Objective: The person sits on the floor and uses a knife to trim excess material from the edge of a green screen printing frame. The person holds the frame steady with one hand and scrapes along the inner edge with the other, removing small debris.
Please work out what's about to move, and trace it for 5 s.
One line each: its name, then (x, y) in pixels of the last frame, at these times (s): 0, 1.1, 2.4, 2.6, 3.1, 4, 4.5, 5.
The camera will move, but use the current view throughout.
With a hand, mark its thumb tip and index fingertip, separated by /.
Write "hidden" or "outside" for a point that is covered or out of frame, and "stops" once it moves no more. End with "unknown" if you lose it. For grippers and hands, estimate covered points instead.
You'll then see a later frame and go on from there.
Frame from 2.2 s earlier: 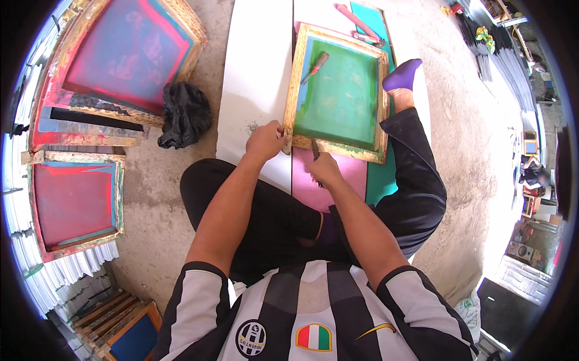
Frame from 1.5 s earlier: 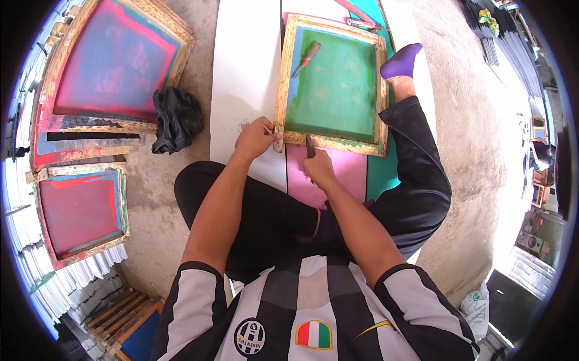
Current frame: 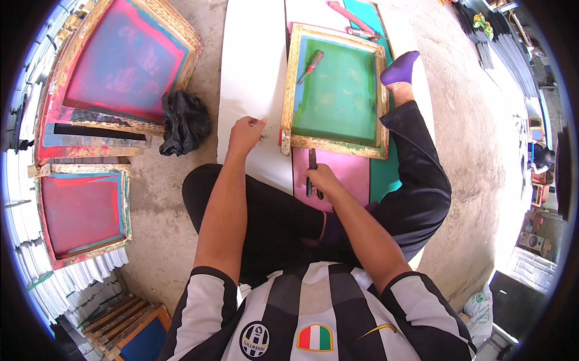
black-handled pliers: (313, 170) (315, 166) (284, 164) (270, 157) (259, 154) (341, 158) (340, 160) (333, 164)
left hand: (264, 120)/(256, 125) (266, 119)/(257, 122) (277, 135)/(274, 135) (262, 128)/(260, 134) (248, 123)/(247, 132) (305, 149)/(304, 143) (304, 148)/(302, 147) (303, 142)/(297, 139)
right hand: (306, 173)/(306, 179) (309, 169)/(311, 175) (270, 164)/(276, 169) (256, 159)/(262, 163) (244, 151)/(249, 157) (338, 152)/(336, 155) (336, 155)/(332, 155) (328, 160)/(323, 159)

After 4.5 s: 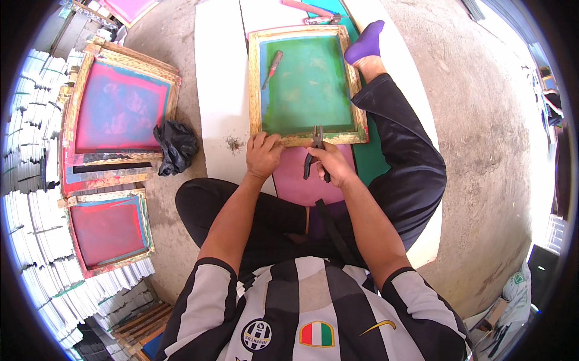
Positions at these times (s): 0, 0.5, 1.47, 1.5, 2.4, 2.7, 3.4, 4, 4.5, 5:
black-handled pliers: (318, 152) (311, 157) (320, 149) (320, 149) (321, 151) (320, 151) (323, 151) (321, 153) (303, 159) (302, 159)
left hand: (282, 148)/(280, 147) (278, 142)/(271, 141) (296, 159)/(291, 153) (297, 160)/(292, 152) (310, 172)/(293, 152) (302, 163)/(294, 150) (299, 153)/(297, 153) (299, 153)/(293, 150) (234, 137)/(228, 140) (251, 140)/(244, 144)
right hand: (311, 148)/(310, 149) (304, 155)/(302, 154) (313, 145)/(315, 147) (313, 145)/(315, 147) (314, 147)/(316, 148) (314, 147)/(315, 148) (316, 147)/(317, 149) (315, 149)/(314, 150) (299, 164)/(304, 165) (302, 163)/(307, 167)

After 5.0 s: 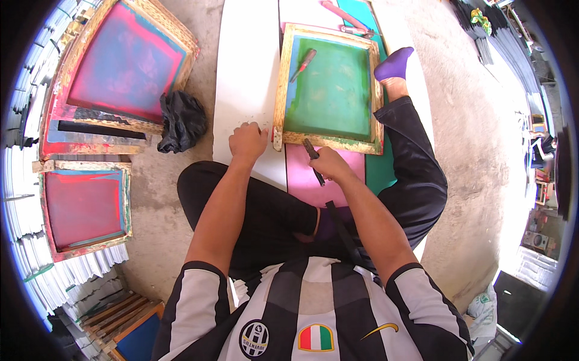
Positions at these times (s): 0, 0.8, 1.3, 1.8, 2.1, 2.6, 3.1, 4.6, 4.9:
black-handled pliers: (314, 160) (318, 157) (313, 159) (315, 159) (296, 157) (264, 154) (301, 162) (311, 156) (311, 153)
left hand: (266, 130)/(255, 134) (276, 129)/(267, 134) (280, 134)/(269, 136) (278, 135)/(267, 138) (282, 132)/(278, 133) (255, 120)/(255, 132) (252, 123)/(241, 124) (276, 131)/(269, 134) (278, 132)/(270, 134)
right hand: (314, 164)/(318, 168) (316, 158)/(320, 157) (308, 160)/(313, 160) (309, 161)/(312, 162) (290, 159)/(293, 162) (253, 149)/(255, 155) (291, 160)/(295, 167) (305, 156)/(308, 163) (309, 158)/(311, 156)

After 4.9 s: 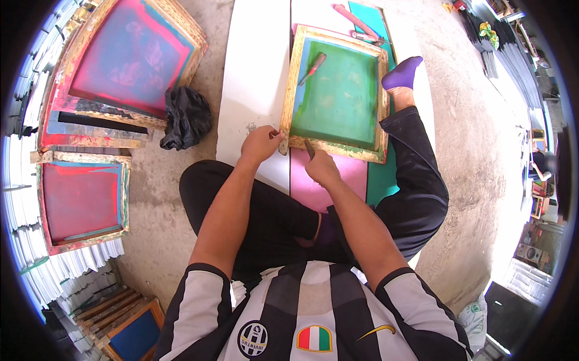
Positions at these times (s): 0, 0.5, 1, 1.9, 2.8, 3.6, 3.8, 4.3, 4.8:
black-handled pliers: (314, 158) (310, 161) (291, 162) (328, 158) (322, 158) (292, 156) (286, 157) (315, 163) (319, 160)
left hand: (283, 135)/(274, 137) (281, 134)/(271, 136) (281, 135)/(278, 138) (271, 124)/(263, 129) (278, 120)/(269, 126) (282, 131)/(281, 138) (276, 128)/(274, 136) (262, 118)/(254, 127) (269, 120)/(261, 127)
right hand: (312, 163)/(313, 160) (306, 166)/(307, 165) (280, 164)/(281, 163) (318, 158)/(326, 163) (319, 160)/(321, 159) (287, 160)/(288, 164) (277, 163)/(276, 159) (305, 160)/(307, 163) (309, 159)/(313, 164)

